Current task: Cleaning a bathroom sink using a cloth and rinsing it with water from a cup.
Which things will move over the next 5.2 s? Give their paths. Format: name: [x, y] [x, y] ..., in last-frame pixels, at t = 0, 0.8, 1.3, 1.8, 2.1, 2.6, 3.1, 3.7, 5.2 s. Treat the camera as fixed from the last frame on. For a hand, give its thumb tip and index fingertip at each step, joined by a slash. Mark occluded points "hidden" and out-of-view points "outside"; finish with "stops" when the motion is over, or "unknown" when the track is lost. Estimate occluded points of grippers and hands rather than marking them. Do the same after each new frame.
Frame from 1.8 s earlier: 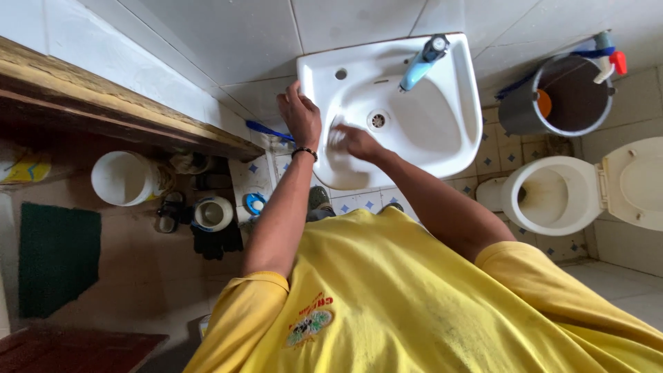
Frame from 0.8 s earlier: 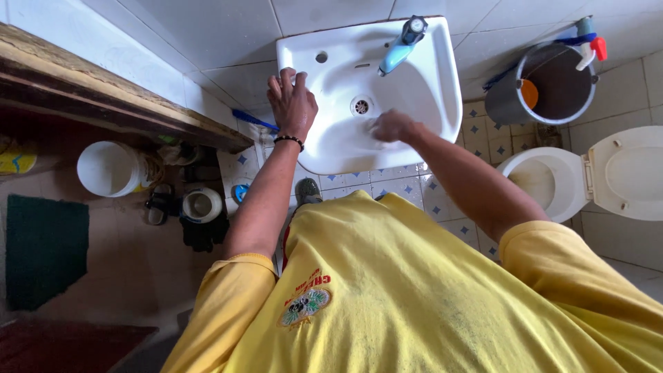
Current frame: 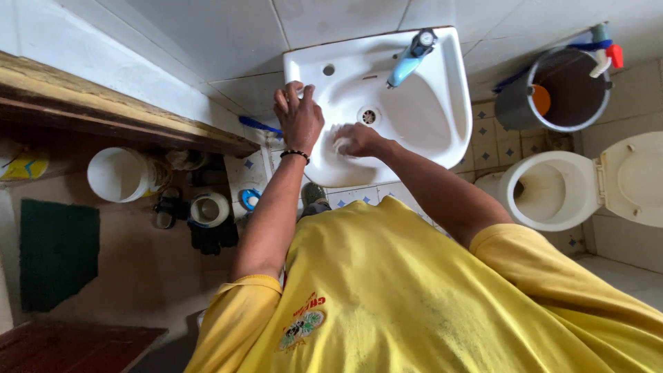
small white cleaning cloth: [341, 142] [376, 156] [435, 112] [440, 84] [437, 81] [445, 57] [440, 79] [449, 63] [359, 151]
left hand: [312, 106]/[313, 92] [314, 109]/[313, 94] [362, 135]/[363, 114] [402, 117]/[404, 97] [410, 81]/[407, 63] [409, 84]/[409, 69] [409, 83]/[410, 69] [409, 84]/[409, 70] [349, 149]/[354, 140]
right hand: [344, 151]/[337, 139] [373, 164]/[369, 152] [433, 119]/[437, 94] [440, 97]/[450, 77] [440, 97]/[448, 78] [447, 75]/[447, 51] [444, 108]/[442, 78] [447, 83]/[447, 61] [362, 163]/[358, 156]

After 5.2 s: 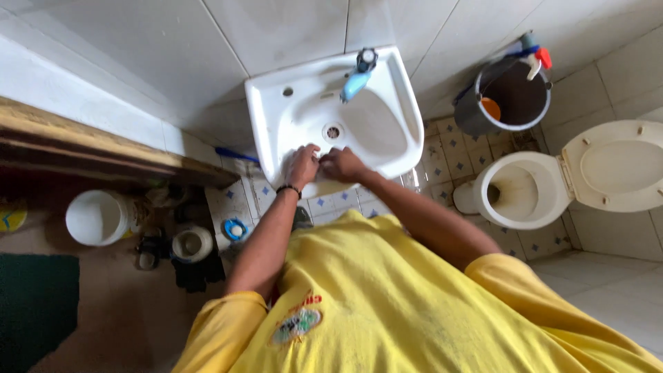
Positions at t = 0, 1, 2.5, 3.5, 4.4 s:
small white cleaning cloth: [321, 159] [327, 167] [380, 155] [270, 155] [246, 157]
left hand: [312, 158]/[316, 150] [315, 156]/[313, 150] [375, 161]/[371, 155] [249, 166]/[248, 155] [251, 158]/[242, 136]
right hand: [325, 170]/[321, 164] [333, 166]/[330, 161] [396, 169]/[393, 159] [273, 157]/[285, 144] [258, 169]/[255, 141]

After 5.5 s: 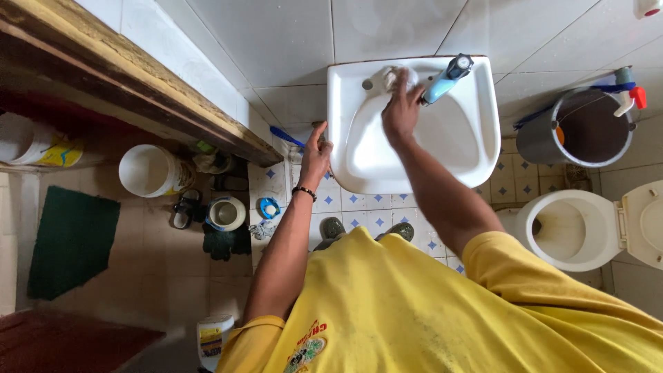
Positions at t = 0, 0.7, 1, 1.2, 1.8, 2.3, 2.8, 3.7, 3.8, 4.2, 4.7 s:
small white cleaning cloth: [397, 79] [335, 82] [305, 110] [310, 102] [323, 84] [315, 141] [327, 85] [321, 136] [319, 141] [330, 187] [362, 165]
left hand: [332, 143]/[326, 122] [328, 141]/[325, 122] [307, 117]/[314, 113] [310, 105]/[308, 98] [318, 83]/[320, 87] [313, 137]/[300, 127] [322, 82]/[312, 83] [311, 144]/[318, 140] [309, 150]/[316, 144] [325, 179]/[331, 179] [358, 163]/[353, 158]
right hand: [396, 95]/[402, 71] [336, 104]/[337, 71] [316, 144]/[308, 103] [322, 149]/[315, 115] [345, 127]/[350, 110] [327, 139]/[329, 123] [322, 137]/[326, 125] [333, 151]/[327, 124] [335, 152]/[325, 129] [330, 167]/[328, 153] [367, 161]/[368, 154]

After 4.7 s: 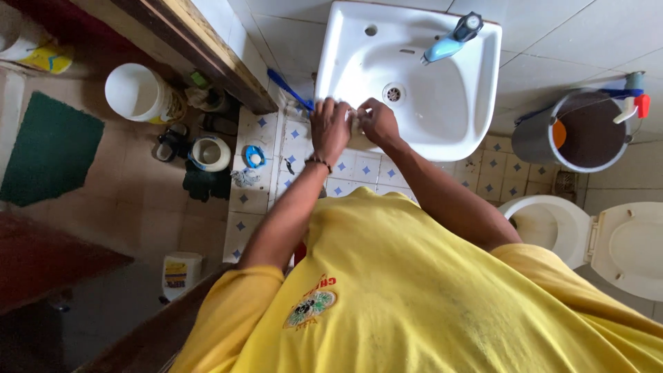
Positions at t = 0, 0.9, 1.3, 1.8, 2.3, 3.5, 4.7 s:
small white cleaning cloth: [353, 119] [332, 114] [390, 136] [469, 152] [459, 164] [500, 150] [481, 77]
left hand: [350, 115]/[345, 108] [325, 104]/[331, 104] [387, 122]/[388, 118] [407, 140]/[394, 135] [407, 140]/[393, 134] [401, 136]/[392, 133] [404, 133]/[392, 137]
right hand: [359, 115]/[362, 110] [333, 123]/[340, 112] [394, 158]/[384, 141] [437, 151]/[470, 141] [458, 159]/[463, 169] [460, 144]/[492, 142] [476, 80]/[489, 54]

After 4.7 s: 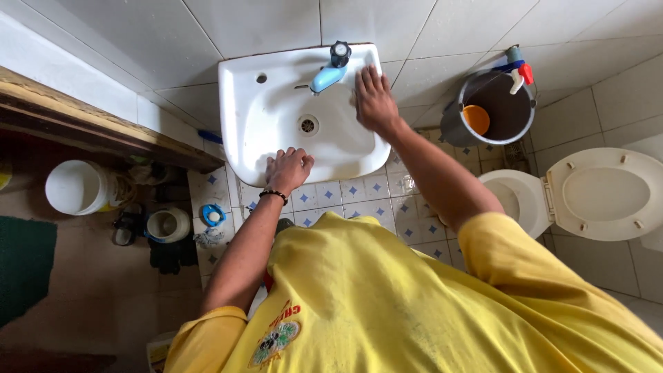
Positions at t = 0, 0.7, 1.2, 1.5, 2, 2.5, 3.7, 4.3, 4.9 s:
small white cleaning cloth: [360, 91] [349, 94] [357, 104] [345, 91] [351, 98] [352, 106] [346, 101] [341, 86] [342, 84]
left hand: [311, 158]/[304, 164] [310, 156]/[303, 160] [312, 156]/[303, 161] [314, 150]/[305, 150] [324, 88]/[321, 72] [322, 85]/[321, 71] stops
right hand: [356, 95]/[360, 70] [354, 100]/[353, 74] [359, 120]/[357, 92] [349, 92]/[354, 66] [354, 107]/[356, 77] [358, 114]/[358, 85] [349, 107]/[354, 81] [344, 95]/[351, 72] [346, 92]/[350, 66]

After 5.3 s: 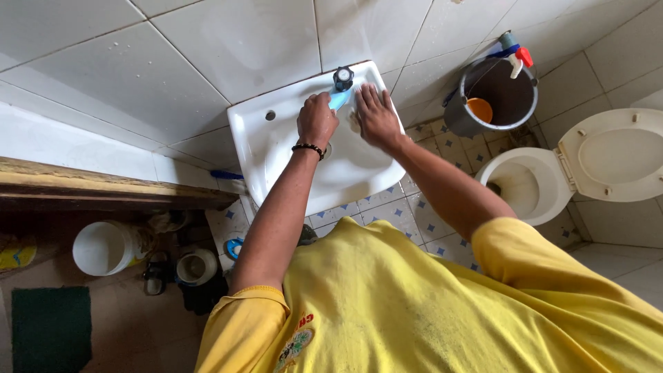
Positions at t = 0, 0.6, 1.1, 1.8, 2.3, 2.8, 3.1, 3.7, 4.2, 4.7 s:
small white cleaning cloth: [356, 116] [381, 143] [360, 85] [360, 109] [356, 86] [379, 128] [369, 111] [359, 83] [363, 77] [372, 126]
right hand: [360, 114]/[361, 89] [389, 152]/[385, 126] [363, 86]/[372, 64] [364, 126]/[367, 99] [355, 88]/[364, 63] [383, 143]/[370, 121] [369, 112]/[368, 89] [356, 81]/[365, 70] [364, 80]/[365, 69] [376, 146]/[366, 119]

